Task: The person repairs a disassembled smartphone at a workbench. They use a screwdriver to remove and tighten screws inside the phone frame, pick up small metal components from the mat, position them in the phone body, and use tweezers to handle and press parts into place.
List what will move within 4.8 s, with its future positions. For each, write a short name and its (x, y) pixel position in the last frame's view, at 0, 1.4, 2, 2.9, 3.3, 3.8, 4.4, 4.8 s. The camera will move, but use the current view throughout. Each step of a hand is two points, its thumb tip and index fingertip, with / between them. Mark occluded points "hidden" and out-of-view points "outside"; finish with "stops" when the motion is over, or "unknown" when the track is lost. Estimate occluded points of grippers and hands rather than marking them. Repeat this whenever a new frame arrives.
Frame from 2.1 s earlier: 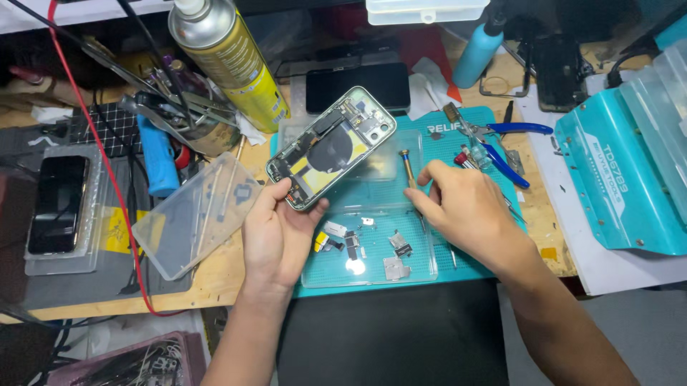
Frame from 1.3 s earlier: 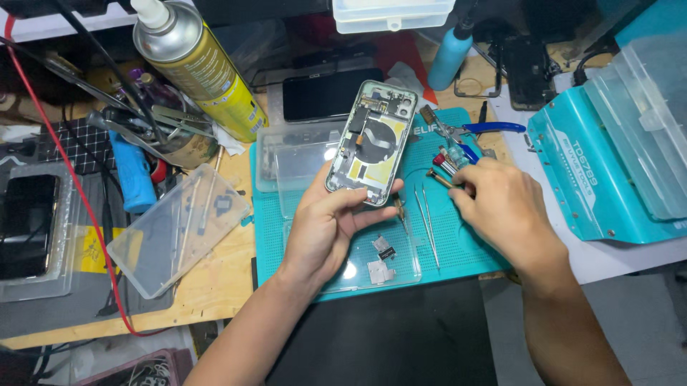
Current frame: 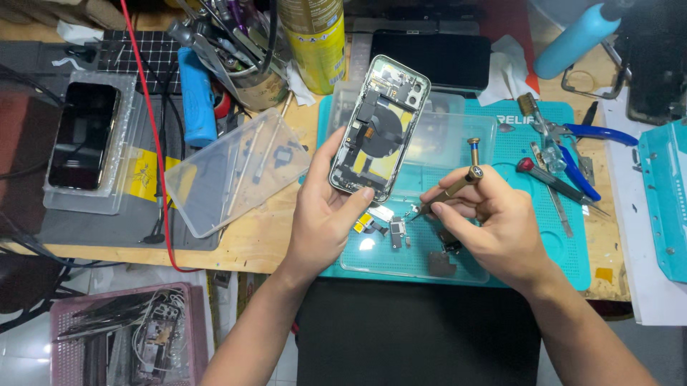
open smartphone frame: (380, 129) (415, 139) (418, 134) (421, 132) (430, 133) (445, 156) (431, 144) (424, 143)
brass precision screwdriver: (449, 191) (555, 239) (560, 240) (561, 236) (512, 230) (499, 204) (474, 188) (455, 173)
left hand: (370, 191)/(346, 127) (436, 239)/(432, 227) (435, 239)/(433, 225) (440, 239)/(437, 223) (441, 239)/(437, 226) (433, 222)/(428, 209) (424, 206)/(420, 197) (416, 199)/(413, 194)
right hand: (440, 207)/(439, 188) (514, 234)/(549, 207) (518, 237)/(557, 209) (517, 236)/(559, 200) (479, 231)/(484, 221) (462, 208)/(483, 224) (436, 201)/(436, 204) (423, 189)/(422, 196)

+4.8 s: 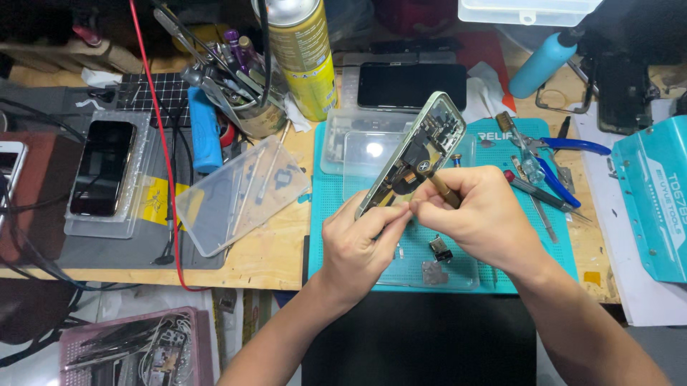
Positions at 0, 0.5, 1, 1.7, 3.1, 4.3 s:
open smartphone frame: (413, 161) (418, 164) (477, 121) (471, 126) (440, 149) (386, 160)
brass precision screwdriver: (443, 189) (466, 184) (505, 154) (499, 162) (477, 169) (508, 183)
left hand: (407, 212)/(403, 207) (408, 207)/(405, 198) (409, 239)/(411, 229) (419, 241)/(419, 232) (425, 208)/(412, 200) (380, 162)/(404, 150)
right hand: (414, 203)/(414, 210) (435, 188)/(434, 196) (474, 150)/(468, 144) (469, 157)/(465, 153) (452, 179)/(443, 171) (496, 185)/(489, 171)

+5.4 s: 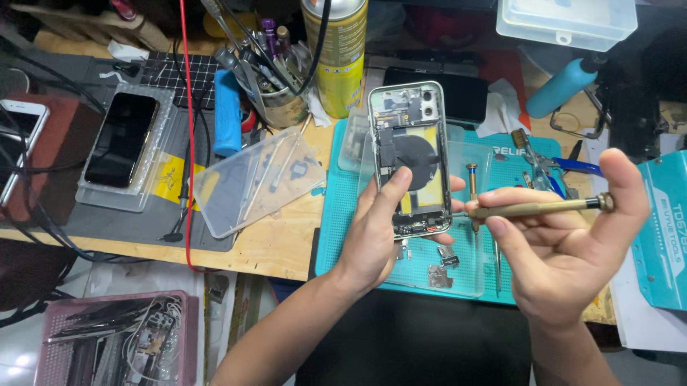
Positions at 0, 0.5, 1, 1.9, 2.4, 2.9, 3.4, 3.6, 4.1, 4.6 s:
open smartphone frame: (410, 160) (418, 180) (425, 187) (437, 196) (462, 216) (443, 202) (436, 194) stops
brass precision screwdriver: (535, 208) (532, 241) (533, 257) (546, 262) (556, 263) (546, 271) (540, 265) (538, 264) (535, 263) (520, 247)
left hand: (400, 167)/(439, 162) (420, 244)/(449, 195) (418, 263)/(455, 201) (433, 269)/(462, 213) (423, 286)/(479, 245) (429, 282)/(468, 221) (424, 276)/(465, 209) (424, 276)/(463, 212) (424, 276)/(464, 207) (419, 275)/(454, 199)
right hand: (495, 219)/(597, 157) (488, 250)/(586, 182) (483, 268)/(590, 198) (500, 266)/(613, 196) (530, 267)/(616, 207) (499, 273)/(611, 211) (491, 274)/(598, 207) (487, 271)/(594, 206) (485, 270)/(589, 205) (477, 264)/(559, 189)

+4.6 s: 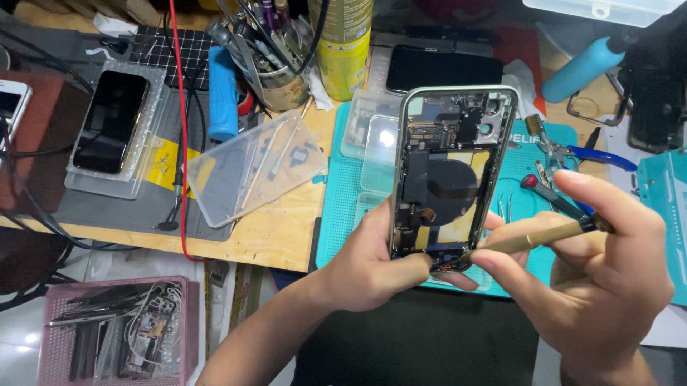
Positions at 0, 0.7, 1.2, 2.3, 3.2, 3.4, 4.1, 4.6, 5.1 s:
open smartphone frame: (449, 180) (447, 175) (437, 171) (429, 172) (430, 179) (430, 177) (429, 176) (428, 175) (397, 166)
brass precision screwdriver: (531, 239) (486, 193) (456, 182) (448, 189) (447, 198) (446, 197) (444, 195) (443, 194) (431, 184)
left hand: (426, 264)/(465, 187) (431, 245)/(470, 179) (426, 225)/(454, 167) (421, 223)/(446, 164) (419, 233)/(448, 171) (418, 234)/(446, 167) (413, 232)/(444, 163) (414, 229)/(441, 165) (390, 220)/(412, 162)
right hand: (486, 255)/(577, 179) (461, 228)/(477, 128) (448, 196)/(444, 130) (461, 177)/(440, 127) (453, 196)/(437, 134) (453, 192)/(435, 131) (454, 199)/(439, 129) (458, 195)/(436, 133) (445, 187)/(434, 110)

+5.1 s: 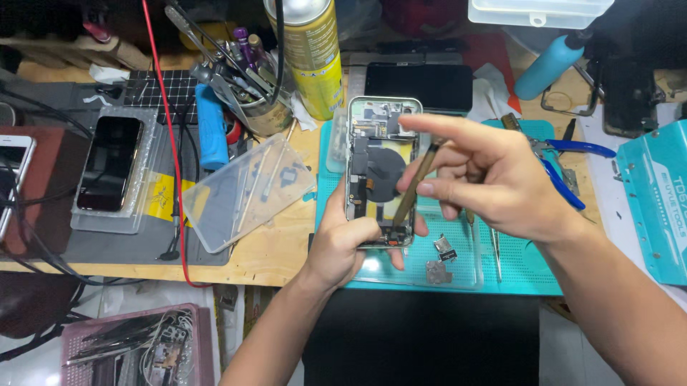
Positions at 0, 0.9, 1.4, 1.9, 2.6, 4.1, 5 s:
open smartphone frame: (383, 172) (372, 159) (371, 169) (368, 159) stops
brass precision screwdriver: (415, 184) (472, 193) (497, 202) (480, 199) (458, 196) (458, 207) (458, 211)
left hand: (382, 224)/(397, 167) (367, 190)/(356, 134) (363, 199)/(344, 144) (393, 216)/(396, 195) (404, 231)/(404, 198) (404, 244)/(401, 223) (404, 247)/(412, 227)
right hand: (429, 186)/(409, 116) (477, 194)/(477, 183) (489, 209)/(492, 190) (470, 207)/(467, 193) (453, 203)/(450, 192) (454, 213)/(450, 201) (451, 216)/(450, 203)

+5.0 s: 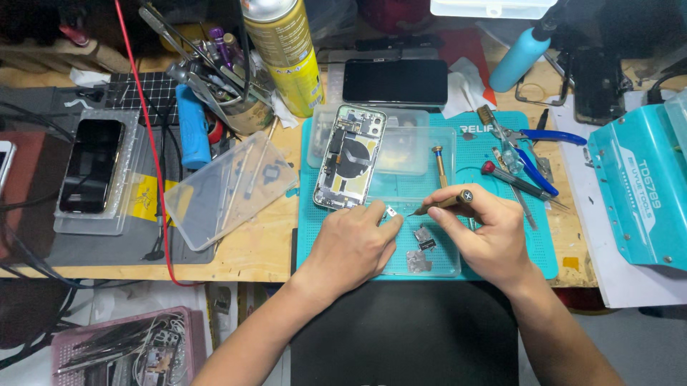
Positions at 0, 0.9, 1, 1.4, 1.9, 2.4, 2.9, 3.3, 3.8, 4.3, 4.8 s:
brass precision screwdriver: (441, 204) (539, 247) (542, 251) (552, 262) (543, 262) (540, 251) (517, 223) (498, 206) (478, 208) (483, 206) (476, 209)
small black and silver phone module: hidden hidden hidden hidden hidden hidden hidden hidden hidden (368, 225) (384, 217)
left hand: (391, 241)/(398, 221) (432, 248)/(426, 235) (433, 248)/(428, 237) (436, 252)/(431, 244) (433, 249)/(429, 240) (434, 253)/(425, 224) (413, 239)/(409, 204) (393, 211)/(388, 207) (381, 257)/(369, 231) (370, 244)/(368, 232) (366, 218)/(369, 225)
right hand: (435, 209)/(433, 197) (522, 248)/(548, 235) (525, 252)/(548, 241) (531, 260)/(560, 249) (524, 258)/(555, 248) (528, 251)/(547, 239) (506, 226)/(524, 213) (491, 205)/(502, 196) (469, 209)/(475, 196) (474, 207)/(479, 197) (468, 210)/(470, 203)

